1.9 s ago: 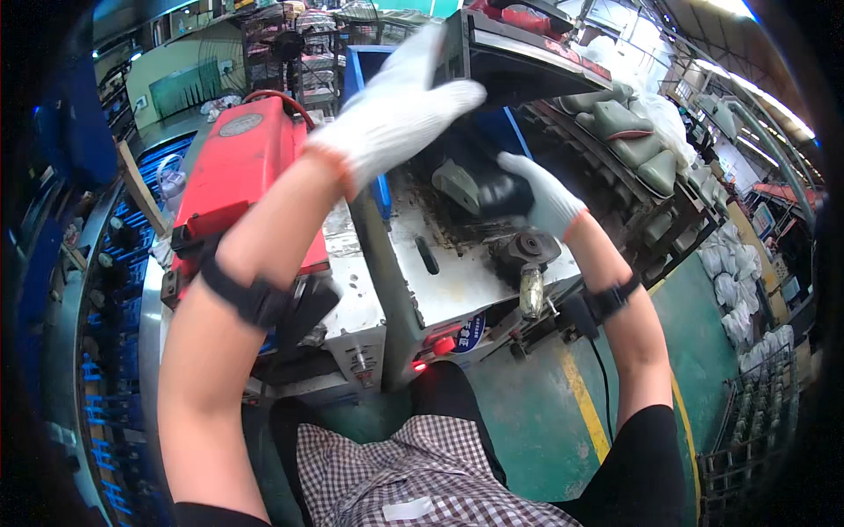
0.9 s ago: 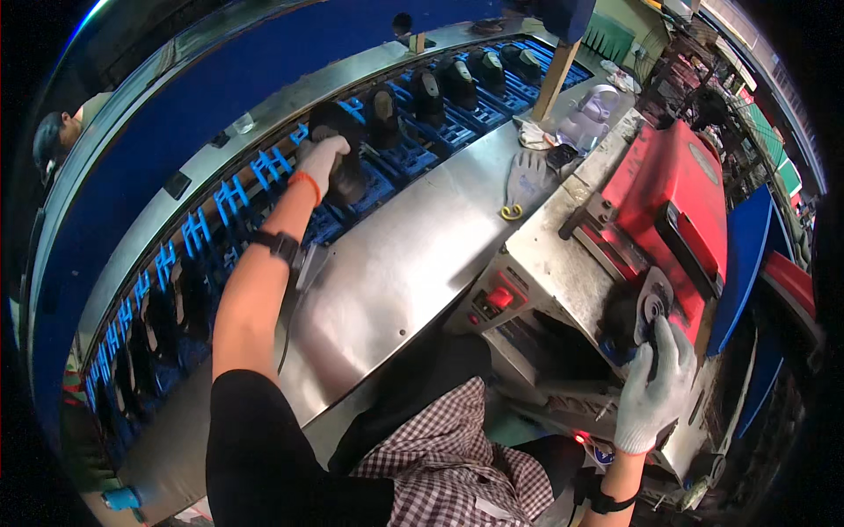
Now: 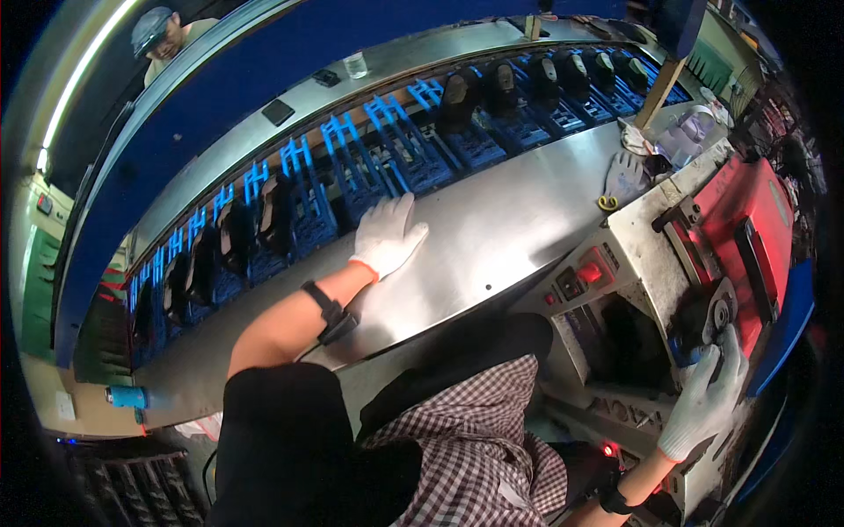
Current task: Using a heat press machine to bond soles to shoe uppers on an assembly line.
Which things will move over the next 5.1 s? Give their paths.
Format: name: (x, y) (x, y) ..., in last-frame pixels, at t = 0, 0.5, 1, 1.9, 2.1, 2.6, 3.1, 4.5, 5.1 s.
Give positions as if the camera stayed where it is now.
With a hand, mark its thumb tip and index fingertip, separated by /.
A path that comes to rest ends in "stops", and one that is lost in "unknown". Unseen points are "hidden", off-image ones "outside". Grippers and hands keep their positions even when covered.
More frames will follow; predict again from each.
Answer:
black leather shoe on green last: hidden (322, 126) (364, 131) (636, 249) (751, 424) (781, 410) (773, 423) hidden hidden
metal cam latch with taped handle: (720, 314) (720, 314) (720, 314) (720, 314) (720, 314) (720, 314) hidden (710, 329) (703, 317)
left hand: (422, 229)/(407, 197) (407, 216)/(391, 191) (362, 102)/(347, 137) (556, 280)/(591, 216) (710, 390)/(725, 340) unknown
right hand: (717, 351)/(730, 329) (711, 353)/(726, 329) (717, 366)/(731, 345) (687, 430)/(723, 342) (729, 491)/(758, 414) (779, 415)/(790, 404) (756, 442)/(768, 429) (701, 370)/(723, 332) (701, 358)/(702, 317)

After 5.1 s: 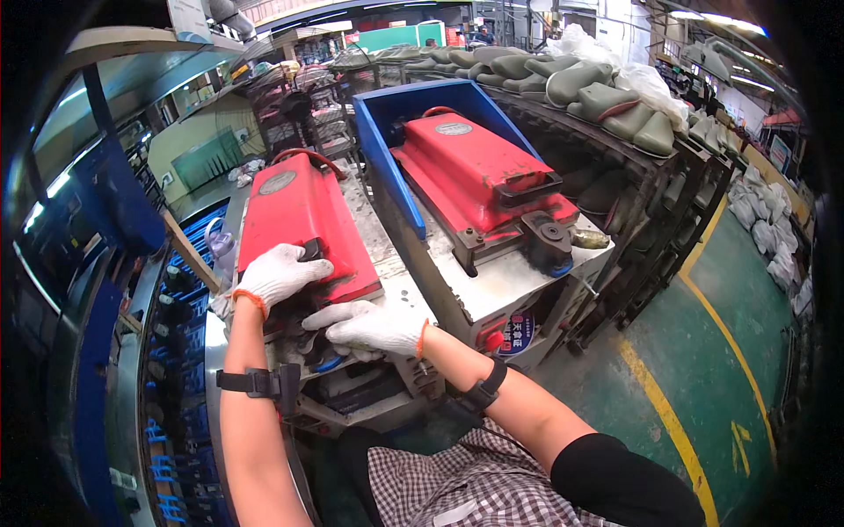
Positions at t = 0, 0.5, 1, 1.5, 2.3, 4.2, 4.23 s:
right hand: (334, 336)/(308, 326) (334, 335)/(313, 330) (337, 334)/(314, 330) (337, 332)/(316, 328) (344, 335)/(331, 337) (305, 368)/(299, 355) (301, 372)/(298, 356)

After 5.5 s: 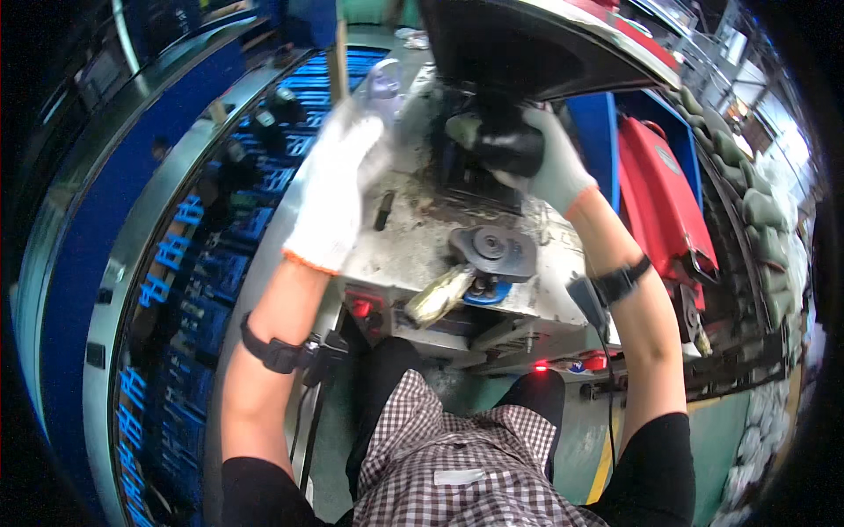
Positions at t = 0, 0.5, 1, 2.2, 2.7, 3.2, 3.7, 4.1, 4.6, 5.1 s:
black leather shoe on green last: (498, 138) (257, 228) (193, 227) hidden hidden hidden (202, 226) stops
black leather shoe on green last: hidden (153, 325) (153, 325) (413, 177) (499, 126) (510, 136) hidden hidden hidden hidden
red press lid with black handle: (547, 40) (547, 40) (547, 40) (547, 40) (547, 40) (524, 67) (502, 134) stops
metal cam latch with taped handle: (480, 256) (480, 256) (480, 256) (480, 256) (480, 256) (480, 256) (497, 259) (508, 256) stops
left hand: (390, 141)/(379, 108) (253, 227)/(263, 223) (196, 229)/(176, 238) (346, 187)/(386, 163) outside (575, 25)/(578, 2) (547, 208)/(515, 193) stops
right hand: (525, 111)/(508, 121) (564, 209)/(558, 168) (572, 267)/(572, 239) (450, 167)/(424, 129) (465, 137)/(502, 124) (546, 246)/(539, 228) (462, 307)/(412, 289) (543, 292)/(499, 286) (713, 329)/(720, 321) (707, 324)/(700, 320)

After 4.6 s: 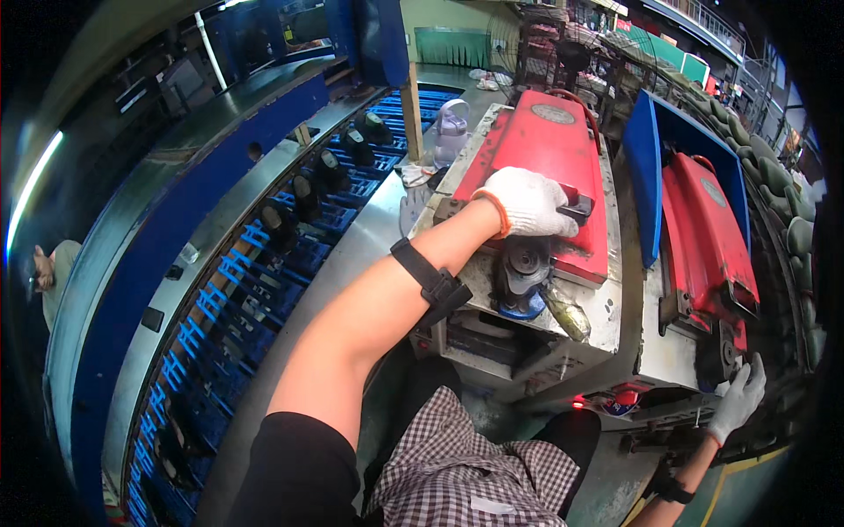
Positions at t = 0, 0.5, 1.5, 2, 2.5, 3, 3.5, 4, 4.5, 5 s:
black leather shoe on green last: hidden hidden hidden hidden hidden hidden (698, 247) (683, 265) (400, 279) (336, 300)
red press lid with black handle: (709, 240) (709, 240) (709, 240) (709, 240) (709, 240) (705, 239) (774, 198) (725, 156) stops
left hand: (574, 232)/(547, 217) (571, 233)/(545, 217) (573, 233)/(548, 216) (573, 232)/(548, 215) (596, 193)/(580, 162) (693, 329)/(713, 296) (768, 196)/(774, 162) (626, 240)/(595, 196) (379, 323)/(404, 295) (302, 309)/(320, 287)
right hand: (749, 364)/(757, 356) (745, 362)/(740, 359) (748, 366)/(743, 363) (747, 365)/(746, 360) (743, 365)/(747, 361) (712, 388)/(722, 371) (683, 273)/(709, 242) (727, 285)/(706, 259) (444, 332)/(444, 286) (476, 330)/(474, 285)

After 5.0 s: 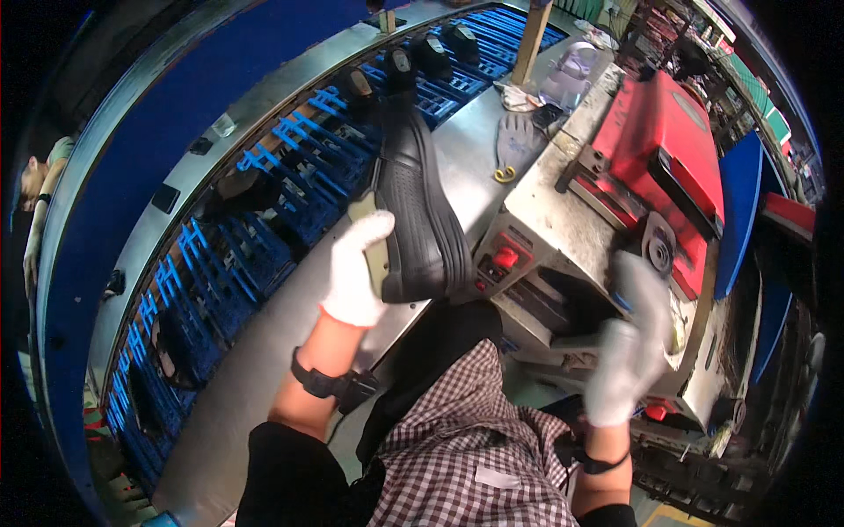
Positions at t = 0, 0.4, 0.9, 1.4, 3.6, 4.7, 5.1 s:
black leather shoe on green last: (415, 211) (334, 125) (325, 116) (336, 111) stops
red press lid with black handle: (789, 231) (789, 231) (789, 231) (789, 231) (802, 283) (759, 293) (759, 293)
metal cam latch with taped handle: (729, 419) (729, 419) (729, 419) (729, 419) hidden (739, 409) (741, 405)
left hand: (382, 217)/(408, 193) (331, 116)/(320, 111) (315, 124)/(286, 121) (237, 165)/(211, 215) unknown
right hand: (613, 316)/(625, 264) (670, 305)/(678, 281) (671, 309)/(680, 286) (663, 310)/(674, 281) (722, 414)/(741, 383) (717, 415)/(733, 406) (652, 291)/(670, 249)

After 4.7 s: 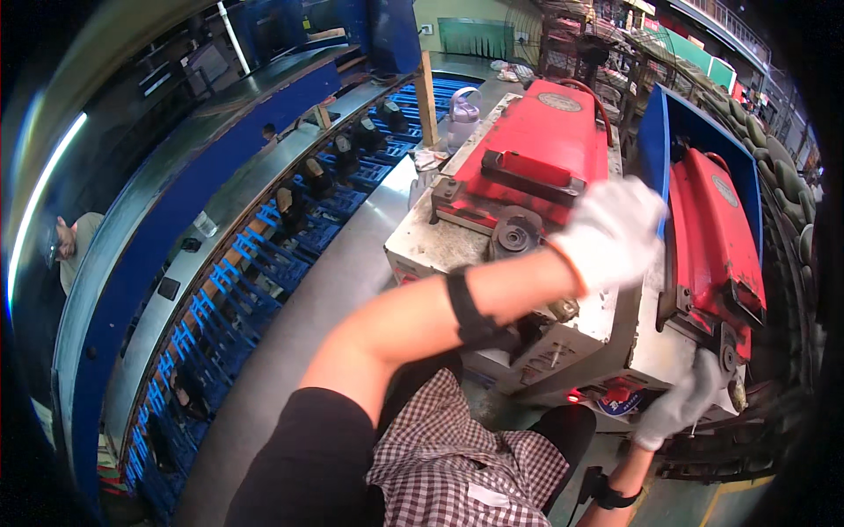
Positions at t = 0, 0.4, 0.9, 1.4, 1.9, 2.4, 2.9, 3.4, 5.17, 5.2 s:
left hand: (653, 239)/(643, 219) (573, 219)/(541, 207) (577, 221)/(551, 220) (582, 211)/(552, 218) (583, 210)/(553, 217) (583, 208)/(557, 216) (585, 206)/(556, 216) (583, 207)/(556, 218) (582, 219)/(560, 220) (582, 219)/(560, 221)
right hand: (690, 373)/(706, 356) (528, 274)/(534, 232) (530, 277)/(540, 234) (528, 279)/(540, 237) (530, 277)/(541, 237) (531, 277)/(541, 236) (532, 277)/(541, 236) (532, 278)/(540, 237) (540, 274)/(547, 235) (540, 274)/(547, 235)

